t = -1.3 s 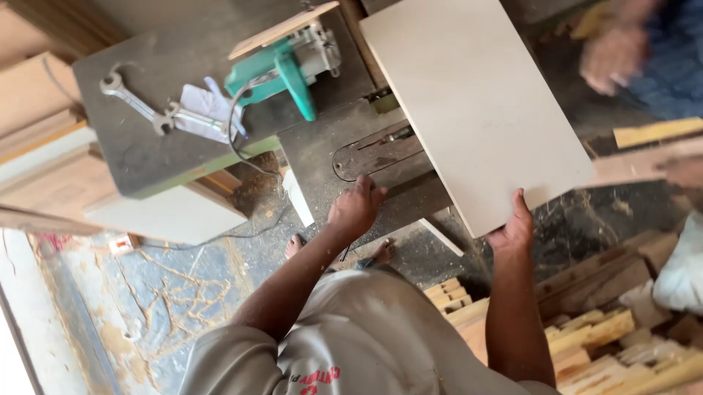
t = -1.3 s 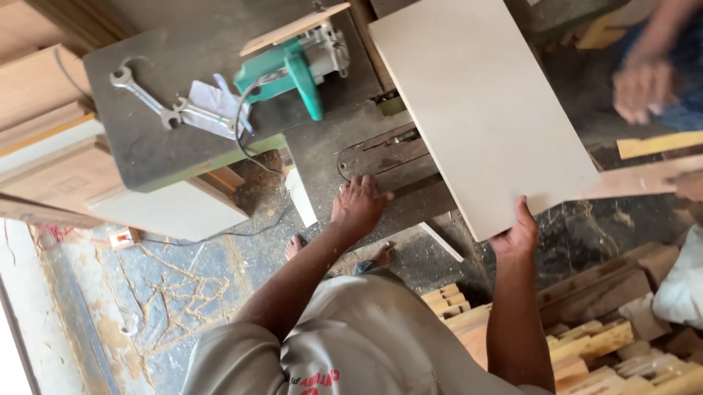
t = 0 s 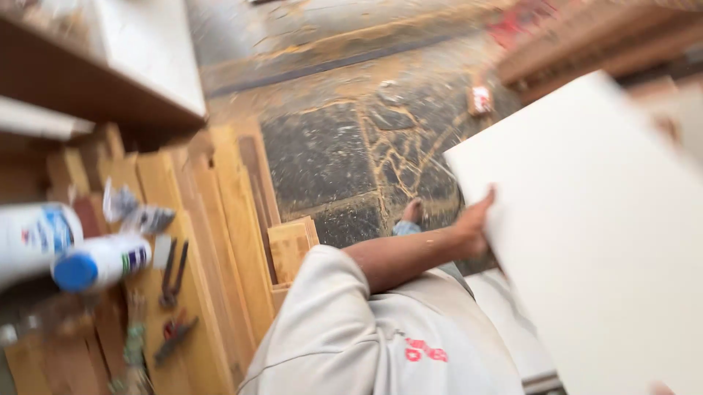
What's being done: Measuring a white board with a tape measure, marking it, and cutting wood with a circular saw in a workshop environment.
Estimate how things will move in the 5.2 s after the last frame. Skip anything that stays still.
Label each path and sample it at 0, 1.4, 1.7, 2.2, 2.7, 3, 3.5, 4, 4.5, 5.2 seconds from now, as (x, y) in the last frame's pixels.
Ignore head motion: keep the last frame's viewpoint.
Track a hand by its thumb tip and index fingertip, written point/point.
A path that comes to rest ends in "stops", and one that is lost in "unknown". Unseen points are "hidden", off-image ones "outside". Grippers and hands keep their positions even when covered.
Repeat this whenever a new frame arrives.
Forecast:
white laminated plywood board: (588, 236) outside outside outside outside outside outside outside outside outside
left hand: (497, 190)/(509, 208) (292, 65)/(273, 86) (293, 66)/(277, 87) (290, 69)/(276, 91) (289, 72)/(276, 93) (288, 72)/(275, 94) (287, 72)/(274, 93) (288, 75)/(275, 95) (286, 71)/(274, 93) (330, 81)/(327, 95)

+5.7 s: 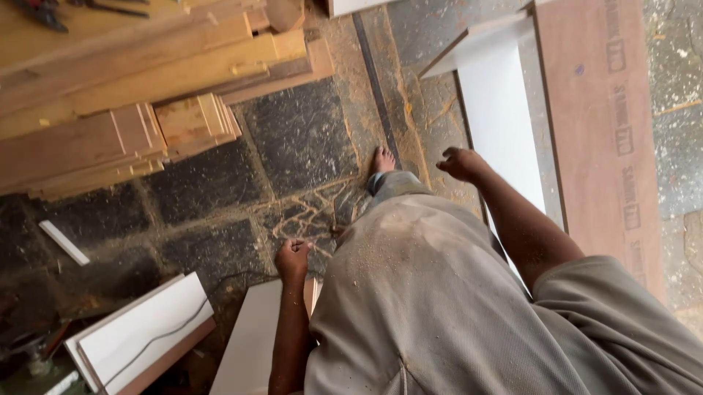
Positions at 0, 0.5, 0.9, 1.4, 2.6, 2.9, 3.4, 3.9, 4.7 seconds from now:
white laminated plywood board: (464, 53) (464, 53) (464, 53) (464, 53) (475, 61) (470, 64) (469, 66) (473, 72) (468, 65)
left hand: (309, 245)/(301, 244) (291, 321)/(292, 320) (281, 327)/(278, 324) (293, 300)/(287, 299) (319, 234)/(310, 245) (317, 243)/(308, 255) (318, 254)/(309, 266) (323, 251)/(316, 261) (479, 59)/(478, 37)
right hand: (436, 167)/(445, 158) (404, 216)/(413, 202) (361, 208)/(368, 191) (416, 192)/(424, 181) (497, 35)/(501, 44) (497, 37)/(499, 47) (497, 38)/(498, 48) (500, 43)/(500, 55) (501, 33)/(493, 45)

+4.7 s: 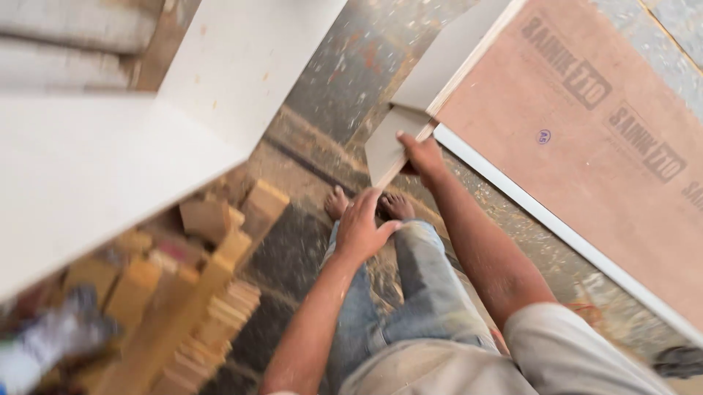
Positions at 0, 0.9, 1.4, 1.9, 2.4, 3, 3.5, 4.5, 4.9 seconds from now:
white laminated plywood board: (393, 143) (394, 129) (393, 130) (395, 132) (395, 136) (393, 132) (401, 154) (398, 157) (395, 162)
left hand: (395, 223)/(376, 190) (391, 191)/(388, 162) (386, 193)/(392, 163) (391, 193)/(394, 162) (397, 207)/(392, 174) (385, 187)/(387, 170) (386, 191)/(388, 170) (378, 198)/(379, 181) (375, 203)/(375, 185)
right hand: (401, 133)/(404, 137) (384, 143)/(366, 132) (388, 153)/(372, 139) (391, 154)/(374, 141) (389, 156)/(372, 143) (379, 154)/(384, 146) (436, 170)/(443, 158) (456, 166)/(449, 157) (456, 166)/(449, 155)

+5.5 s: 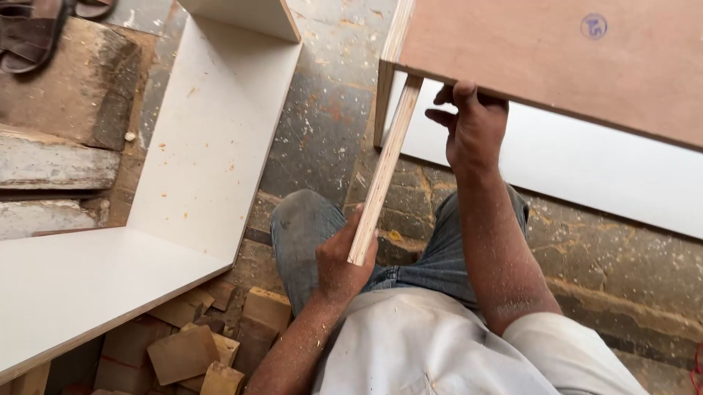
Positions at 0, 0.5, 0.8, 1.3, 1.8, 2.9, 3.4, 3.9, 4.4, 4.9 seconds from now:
white laminated plywood board: (386, 167) (389, 169) (390, 170) (388, 187) (388, 185) (585, 238) (579, 231) (567, 238) (491, 214) (451, 202)
left hand: (373, 234)/(359, 203) (377, 241)/(362, 207) (380, 240)/(364, 207) (372, 258)/(359, 224) (352, 253)/(341, 231) (557, 166)/(570, 121) (590, 168)/(601, 118) (601, 161)/(598, 122) (521, 152)/(508, 86) (485, 145)/(476, 74)
right hand: (469, 87)/(455, 88) (476, 93)/(454, 69) (477, 88)/(450, 59) (474, 94)/(453, 79) (500, 94)/(446, 99) (602, 326)/(628, 320) (578, 324)/(607, 319) (542, 317)/(566, 303) (460, 293)/(470, 287) (418, 275)/(426, 273)

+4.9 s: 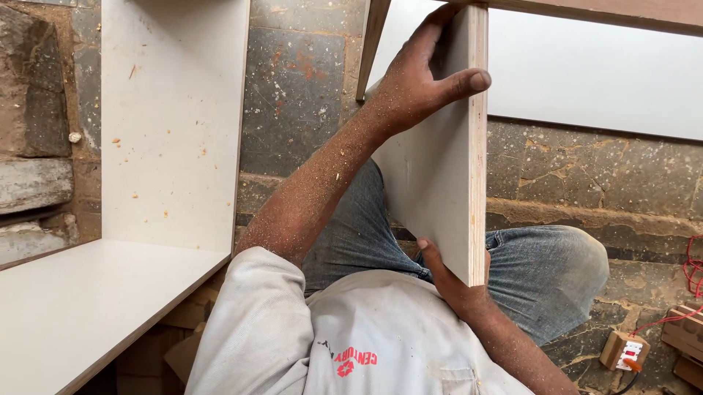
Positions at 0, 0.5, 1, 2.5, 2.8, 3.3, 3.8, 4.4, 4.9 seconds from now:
white laminated plywood board: (445, 159) (415, 152) (392, 151) (376, 136) (378, 128) (389, 64) (384, 61) (380, 58) (375, 55)
left hand: (477, 90)/(452, 6) (447, 90)/(409, 36) (420, 77)/(387, 23) (407, 49)/(377, 24) (416, 48)/(376, 23) (404, 55)/(372, 27) (385, 109)/(363, 28) (380, 112)/outside (381, 95)/outside
right hand: (421, 240)/(429, 236) (379, 245)/(401, 213) (352, 244)/(379, 200) (346, 205)/(372, 161) (347, 186)/(370, 159) (354, 118)/(367, 93) (360, 114)/(371, 96) (362, 107)/(366, 88) (351, 98)/(360, 69)

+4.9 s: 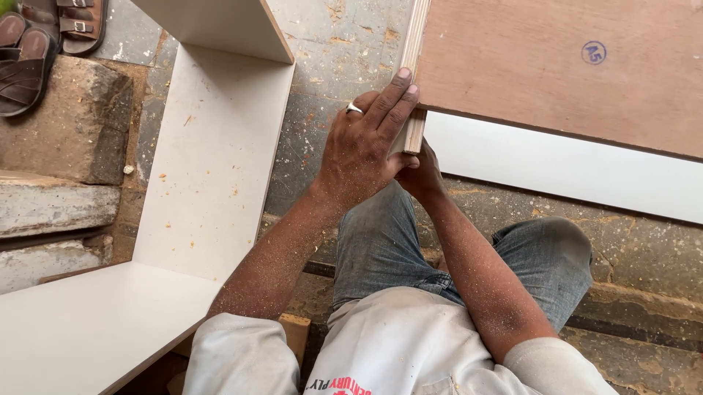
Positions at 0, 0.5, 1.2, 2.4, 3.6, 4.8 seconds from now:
white laminated plywood board: (412, 132) (403, 131) (427, 122) (412, 103) (423, 108) (417, 103)
left hand: (416, 168)/(414, 88) (408, 157)/(411, 85) (420, 147)/(415, 72) (438, 111)/(401, 121) (432, 116)/(413, 120) (436, 117)/(415, 126)
right hand: (385, 161)/(396, 138) (375, 152)/(421, 103) (475, 156)/(483, 133) (526, 96)/(556, 52) (577, 77)/(567, 39) (580, 75)/(574, 47)

